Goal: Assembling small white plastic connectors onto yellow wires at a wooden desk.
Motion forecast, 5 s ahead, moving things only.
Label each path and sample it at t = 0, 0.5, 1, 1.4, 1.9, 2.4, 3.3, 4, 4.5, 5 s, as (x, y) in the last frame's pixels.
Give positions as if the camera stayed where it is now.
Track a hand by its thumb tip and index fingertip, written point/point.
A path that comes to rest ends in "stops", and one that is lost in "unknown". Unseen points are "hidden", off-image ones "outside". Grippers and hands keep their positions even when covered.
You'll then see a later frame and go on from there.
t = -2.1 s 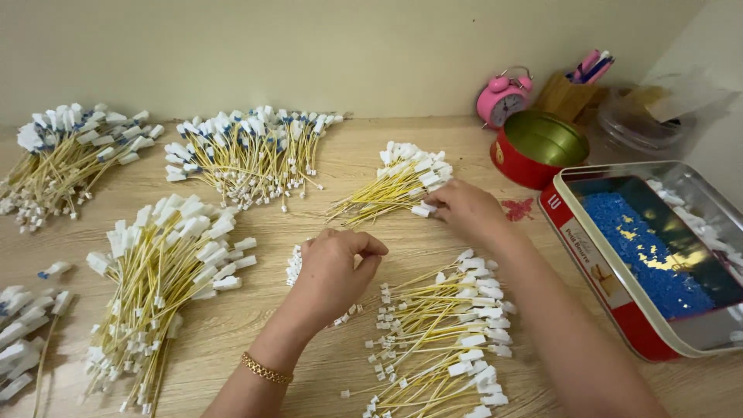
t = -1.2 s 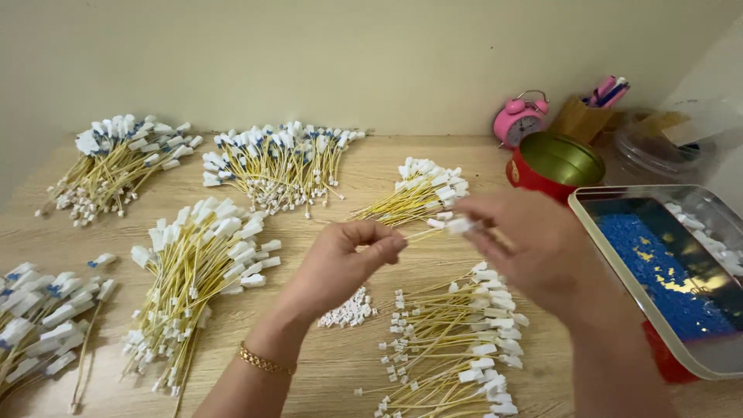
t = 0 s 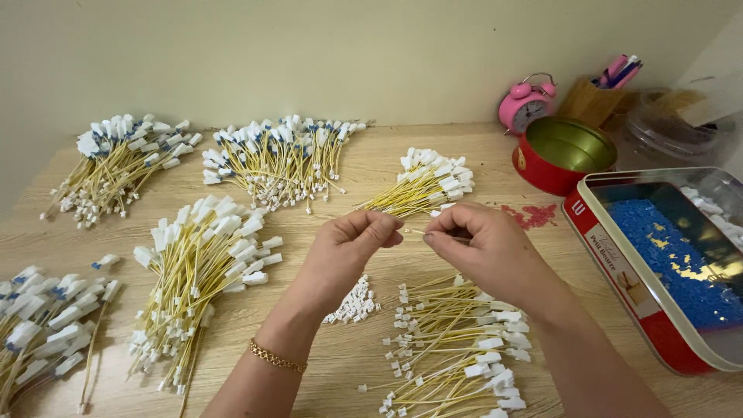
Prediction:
yellow wire with white plug: (447, 237) (447, 239) (440, 228) (418, 228) (415, 237) (415, 241) (444, 241) (444, 239) (442, 245) hidden
small white plastic connector: hidden hidden hidden hidden hidden (393, 233) (401, 235) (404, 235) (413, 245) hidden
left hand: (393, 219)/(402, 226) (401, 231)/(406, 230) (401, 223)/(401, 239) (398, 257)/(393, 242) (385, 301)/(379, 296) (402, 239)/(398, 221) (397, 240)/(399, 226) (400, 240)/(402, 226) (411, 247)/(415, 233) (404, 286)/(405, 275)
right hand: (433, 247)/(432, 249) (427, 243)/(423, 243) (427, 233)/(424, 239) (427, 231)/(429, 239) (421, 244)/(423, 250) (428, 250)/(424, 256) (422, 246)/(426, 249) (423, 241)/(430, 244) (419, 246)/(424, 255) (455, 218)/(456, 209)

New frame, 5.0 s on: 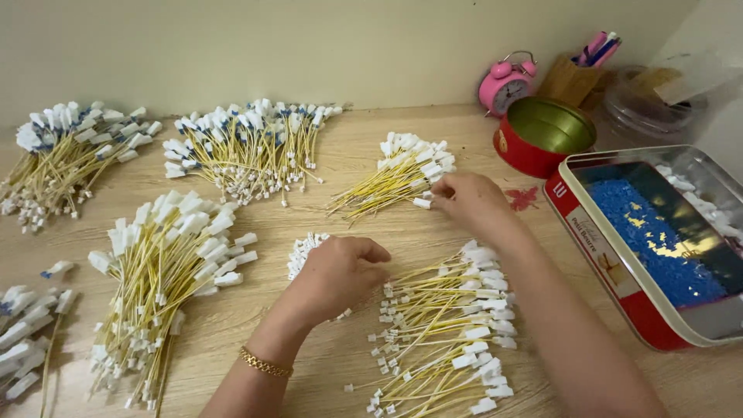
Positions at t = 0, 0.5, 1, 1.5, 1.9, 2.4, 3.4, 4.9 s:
yellow wire with white plug: hidden hidden (396, 188) (416, 204) (395, 230) (421, 224) (418, 223) (428, 230)
left hand: (386, 278)/(388, 267) (374, 258)/(381, 251) (381, 214)/(370, 182) (375, 231)/(384, 235) (387, 236)/(389, 244) (369, 223)/(381, 226) (381, 239)/(383, 224) (373, 226)/(383, 218)
right hand: (437, 206)/(438, 197) (442, 195)/(440, 176) (438, 186)/(432, 175) (493, 178)/(480, 168) (400, 238)/(387, 223) (410, 231)/(406, 229) (401, 226)/(401, 227) (405, 235)/(410, 243)

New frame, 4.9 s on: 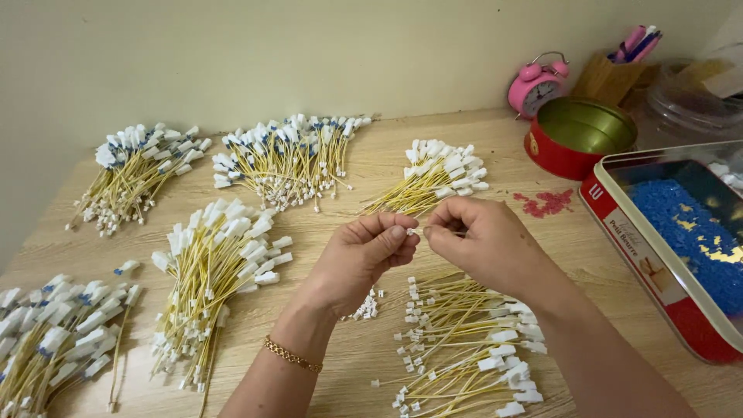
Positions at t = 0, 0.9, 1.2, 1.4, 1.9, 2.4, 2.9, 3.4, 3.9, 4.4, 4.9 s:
yellow wire with white plug: hidden hidden hidden hidden hidden (403, 163) (422, 231) (444, 214) (423, 221) stops
left hand: (400, 228)/(409, 221) (413, 234)/(417, 225) (427, 261)/(430, 260) (413, 285)/(416, 281) (405, 266)/(412, 261) (402, 217)/(395, 187) (413, 237)/(419, 240) (396, 231)/(402, 240) (392, 217)/(411, 227) (400, 223)/(405, 222) (405, 228)/(407, 226)
right hand: (430, 236)/(435, 245) (427, 242)/(431, 247) (456, 244)/(451, 258) (493, 195)/(489, 190) (466, 196)/(462, 186) (466, 181)/(462, 174) (457, 216)/(447, 209) (507, 187)/(506, 174) (438, 227)/(432, 231) (436, 229)/(427, 236) (432, 231)/(434, 243)

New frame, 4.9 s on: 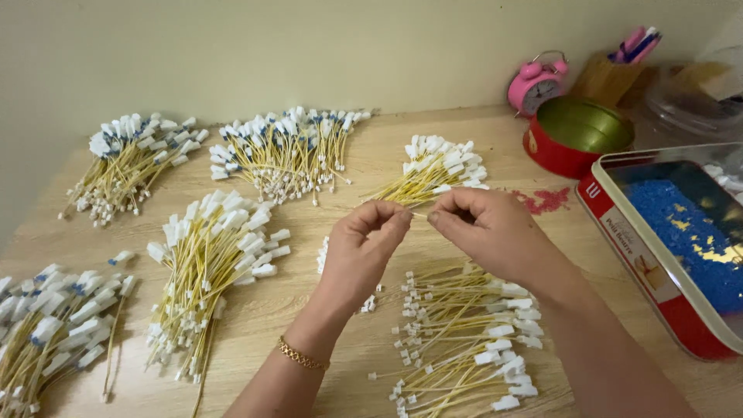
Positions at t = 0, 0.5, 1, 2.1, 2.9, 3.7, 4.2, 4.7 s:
yellow wire with white plug: (423, 215) (418, 211) (416, 225) (449, 210) (443, 210) (450, 218) stops
left hand: (409, 220)/(411, 218) (405, 236)/(403, 218) (386, 286)/(382, 284) (411, 225)/(415, 207) (397, 213)/(403, 197) (405, 221)/(407, 208) (407, 224)/(410, 210) (410, 219)/(412, 218)
right hand: (437, 222)/(438, 235) (427, 223)/(427, 224) (426, 228)/(426, 238) (436, 218)/(432, 225) (430, 214)/(424, 221) (428, 220)/(427, 226) stops

